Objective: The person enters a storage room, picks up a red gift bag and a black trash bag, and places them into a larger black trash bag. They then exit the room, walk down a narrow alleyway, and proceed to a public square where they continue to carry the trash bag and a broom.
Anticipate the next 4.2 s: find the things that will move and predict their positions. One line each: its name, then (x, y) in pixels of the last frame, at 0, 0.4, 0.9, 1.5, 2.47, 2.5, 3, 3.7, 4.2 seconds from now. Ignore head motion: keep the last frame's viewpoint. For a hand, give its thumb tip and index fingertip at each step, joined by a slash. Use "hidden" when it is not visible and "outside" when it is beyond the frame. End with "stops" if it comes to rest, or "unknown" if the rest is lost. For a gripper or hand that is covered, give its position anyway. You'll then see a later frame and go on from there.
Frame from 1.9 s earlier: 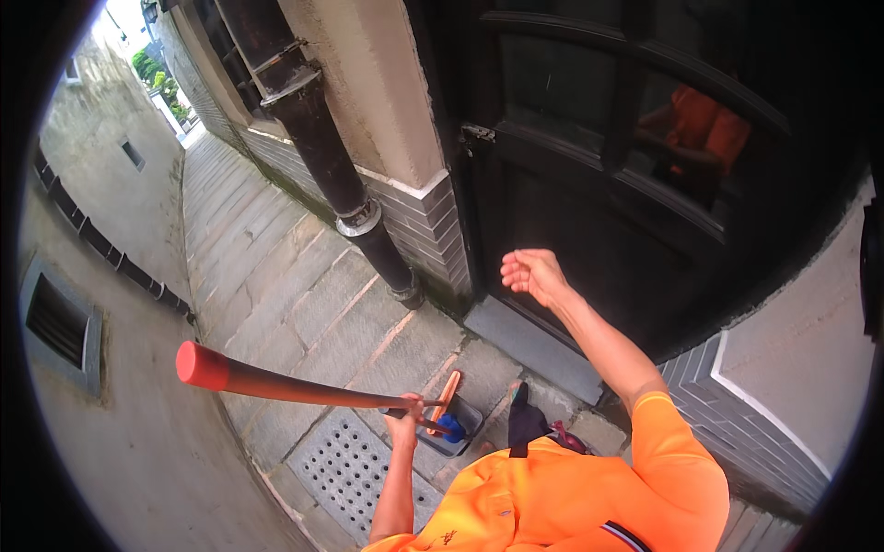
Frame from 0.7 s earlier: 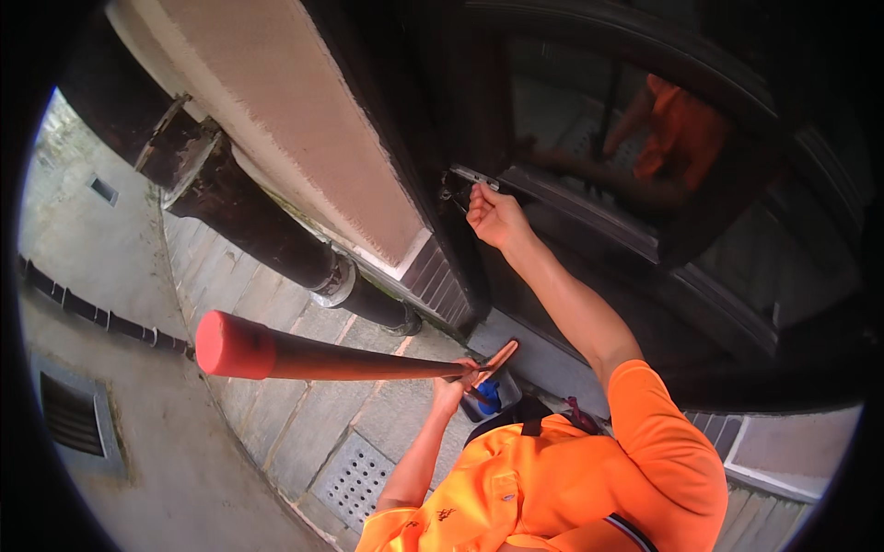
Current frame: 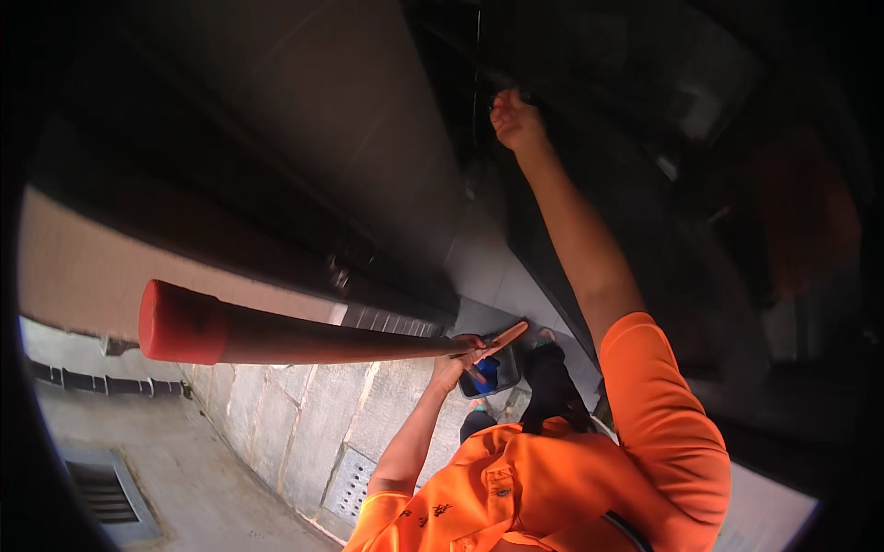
dark door with glass panes: (677, 262) (706, 199) (752, 143) (793, 109) (797, 101) stops
orange broom with wooden handle: (421, 348) (447, 277) (502, 171) (555, 98) (596, 93) (595, 94) (597, 80) (634, 38) (619, 48)
black long-handled dustpan: (489, 370) (502, 318) (547, 229) (575, 173) (602, 146) (600, 147) (600, 135) (575, 142) (555, 153)
left hand: (481, 350)/(480, 344) (501, 269)/(500, 263) (547, 156)/(548, 156) (592, 96)/(595, 94) (619, 82)/(620, 85) (619, 84)/(619, 87) (621, 85)/(621, 86) (582, 96)/(581, 99) (553, 120)/(549, 126)
right hand: (512, 87)/(505, 91) (612, 76)/(606, 77) (709, 76)/(702, 73) (775, 91)/(769, 86) (776, 110)/(773, 110) (763, 103)/(761, 105) (618, 53)/(619, 50) (622, 23)/(624, 27) (618, 41)/(621, 44)

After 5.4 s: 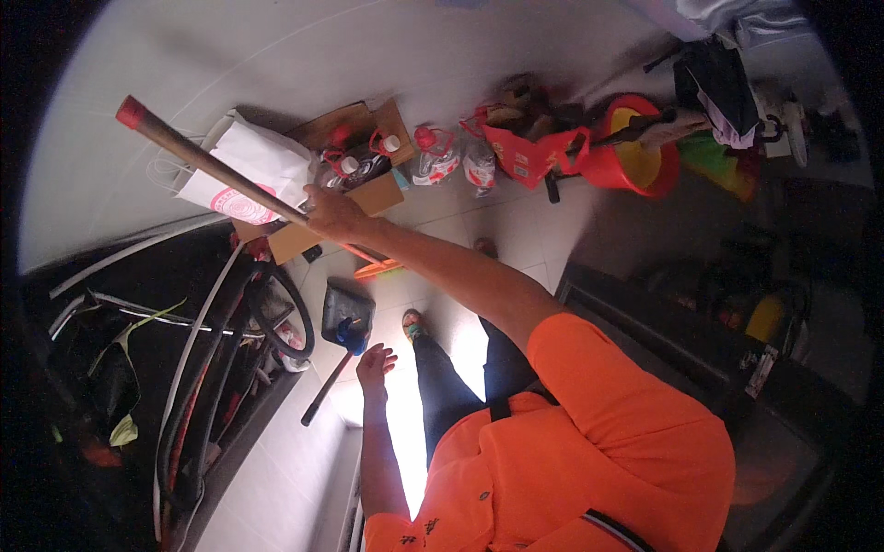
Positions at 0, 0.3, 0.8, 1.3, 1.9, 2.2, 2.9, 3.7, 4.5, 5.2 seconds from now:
orange broom with wooden handle: (297, 218) (318, 234) stops
red gift bag filled with cardboard: (529, 142) (529, 142) (529, 142) (529, 142) (542, 127) (544, 124) (537, 130) (544, 124) (557, 159) (554, 268)
pair of clear plastic jugs with red caps: (456, 159) (456, 159) (456, 159) (456, 159) (456, 159) (460, 158) (457, 164) (450, 185) (451, 260) (435, 301)
left hand: (382, 352)/(383, 346) (396, 325)/(396, 319) (451, 241)/(454, 239) (461, 169)/(461, 170) (470, 134)/(473, 134) (460, 172)/(467, 174) (453, 181)/(453, 171) (443, 195)/(439, 197) (451, 283)/(443, 289) (454, 277)/(463, 277)
right hand: (313, 221)/(312, 196) (398, 220)/(395, 215) (535, 183)/(527, 187) (569, 166)/(562, 163) (593, 183)/(591, 176) (599, 177)/(596, 169) (586, 181)/(580, 174) (587, 172)/(581, 166) (616, 181)/(610, 175) (730, 290)/(718, 282)

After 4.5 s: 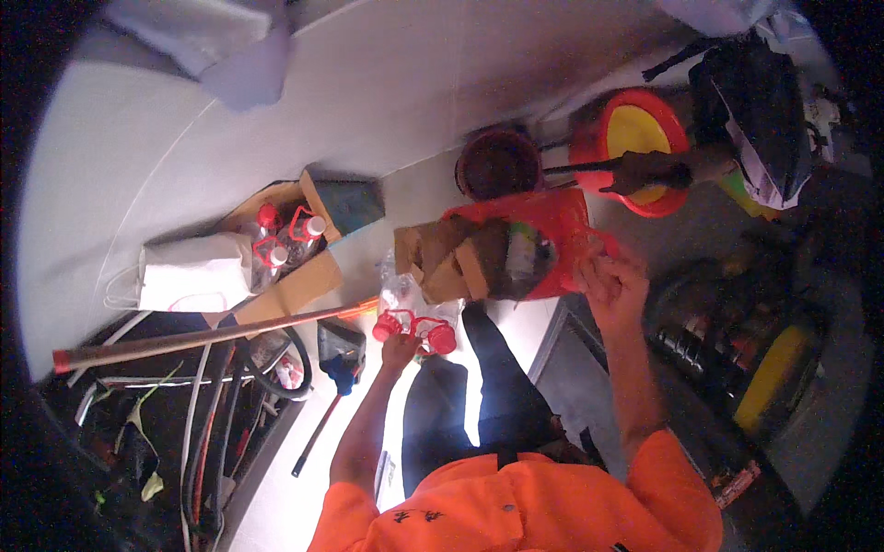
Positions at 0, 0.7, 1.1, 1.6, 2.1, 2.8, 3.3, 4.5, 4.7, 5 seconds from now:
red gift bag filled with cardboard: (504, 253) (490, 427) (513, 403) (518, 387) (481, 393) (474, 381) (478, 385) (509, 347) (494, 344) (496, 347)
pair of clear plastic jugs with red caps: (416, 317) (391, 378) (375, 345) (362, 425) (369, 459) (368, 457) (378, 466) (382, 450) (375, 439) (374, 434)
left hand: (420, 339)/(413, 343) (418, 340)/(428, 340) (380, 342)/(393, 339) (405, 380)/(398, 377) (431, 433)/(423, 421) (419, 434)/(415, 429) (428, 443)/(426, 430) (448, 408)/(446, 389) (444, 406)/(448, 388) (433, 405)/(432, 386)
right hand: (607, 262)/(598, 251) (699, 505)/(682, 506) (653, 480)/(642, 471) (654, 427)/(647, 408) (450, 482)/(442, 460) (440, 447)/(447, 429) (437, 439)/(451, 418) (457, 382)/(479, 361) (464, 382)/(473, 368) (449, 375)/(454, 363)

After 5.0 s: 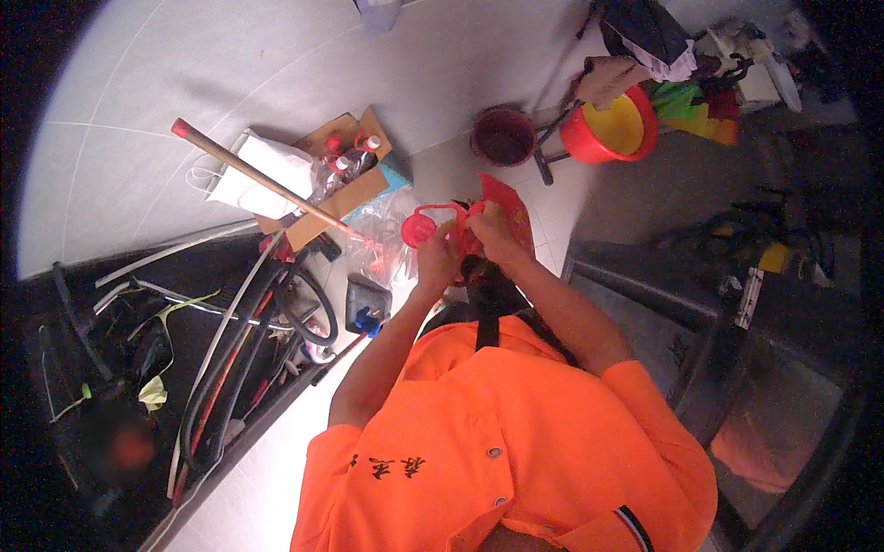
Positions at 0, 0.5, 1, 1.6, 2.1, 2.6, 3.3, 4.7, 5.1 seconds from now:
red gift bag filled with cardboard: (506, 218) (512, 213) (523, 205) (526, 206) (532, 192) (518, 195) (513, 196) (473, 217) (461, 276)
pair of clear plastic jugs with red caps: (403, 235) (411, 219) (429, 207) (431, 206) (436, 202) (424, 209) (431, 222) (407, 238) hidden
left hand: (454, 240)/(453, 225) (458, 228)/(455, 221) (459, 222)/(457, 215) (466, 222)/(460, 223) (462, 218)/(459, 217) (452, 220)/(449, 214) (454, 223)/(456, 219) (431, 258)/(439, 256) (401, 305)/(406, 298)
right hand: (466, 218)/(471, 213) (460, 216)/(473, 206) (465, 207)/(482, 191) (465, 211)/(482, 195) (465, 205)/(488, 185) (463, 205)/(477, 171) (467, 201)/(481, 173) (444, 289)/(441, 274) (416, 344)/(404, 332)

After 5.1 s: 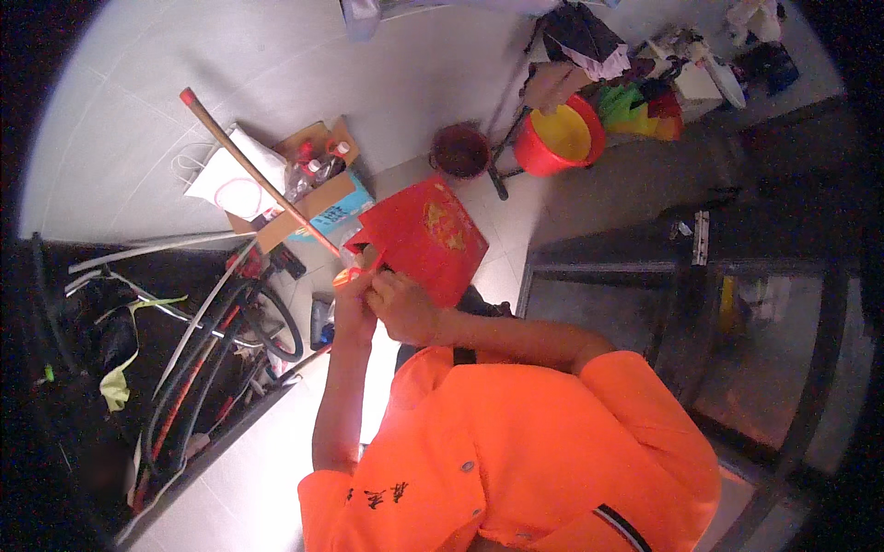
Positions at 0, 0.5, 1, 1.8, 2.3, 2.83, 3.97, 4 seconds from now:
red gift bag filled with cardboard: (425, 241) (373, 355) (381, 419) (392, 430) (389, 420) (386, 411) (389, 423) (388, 425)
left hand: (369, 273)/(373, 267) (306, 406)/(313, 406) (340, 466)/(344, 467) (380, 475)/(383, 470) (386, 462)/(383, 454) (376, 457)/(378, 452) stops
right hand: (384, 309)/(372, 295) (477, 266)/(472, 260) (502, 284)/(500, 286) (506, 351)/(499, 347) (529, 343)/(525, 336) (510, 377)/(504, 365) (524, 379)/(522, 352) (526, 379)/(524, 352)

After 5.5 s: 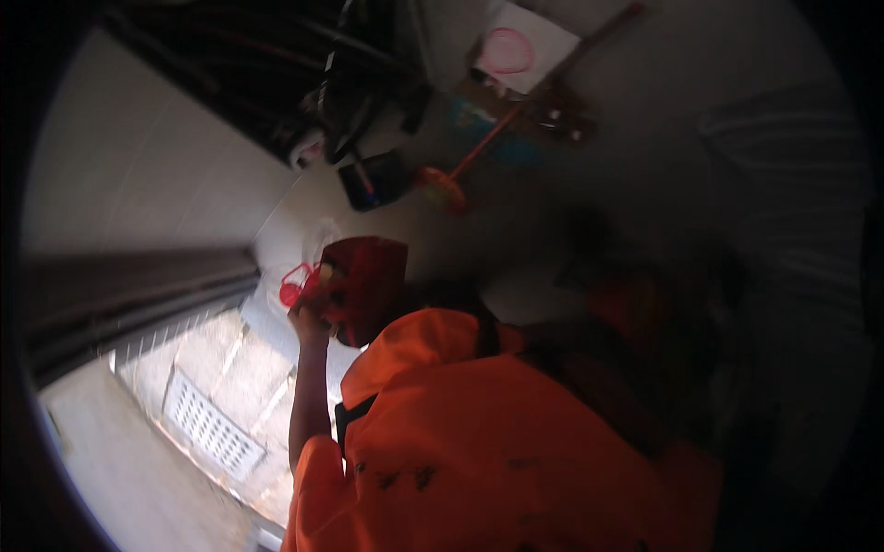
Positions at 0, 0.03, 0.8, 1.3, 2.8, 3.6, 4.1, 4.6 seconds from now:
red gift bag filled with cardboard: (363, 287) (364, 287) (358, 280) (355, 281) (348, 285) (344, 287) (341, 293) (341, 285)
pair of clear plastic jugs with red caps: (300, 269) (302, 271) (298, 287) (283, 297) hidden hidden hidden hidden
smartphone: hidden hidden hidden (576, 330) (571, 278) (565, 282) (575, 280) (597, 267)
left hand: (315, 296)/(320, 288) (316, 295)/(320, 287) (318, 290)/(316, 280) (306, 298)/(303, 288) (289, 301)/(297, 302) (282, 294)/(288, 288) (278, 295)/(287, 287) (288, 308)/(291, 297)
right hand: (550, 391)/(548, 367) (548, 391)/(546, 368) (521, 349)/(521, 337) (590, 324)/(583, 326) (611, 275)/(544, 259) (601, 278)/(554, 268) (619, 274)/(547, 256) (630, 265)/(578, 263)

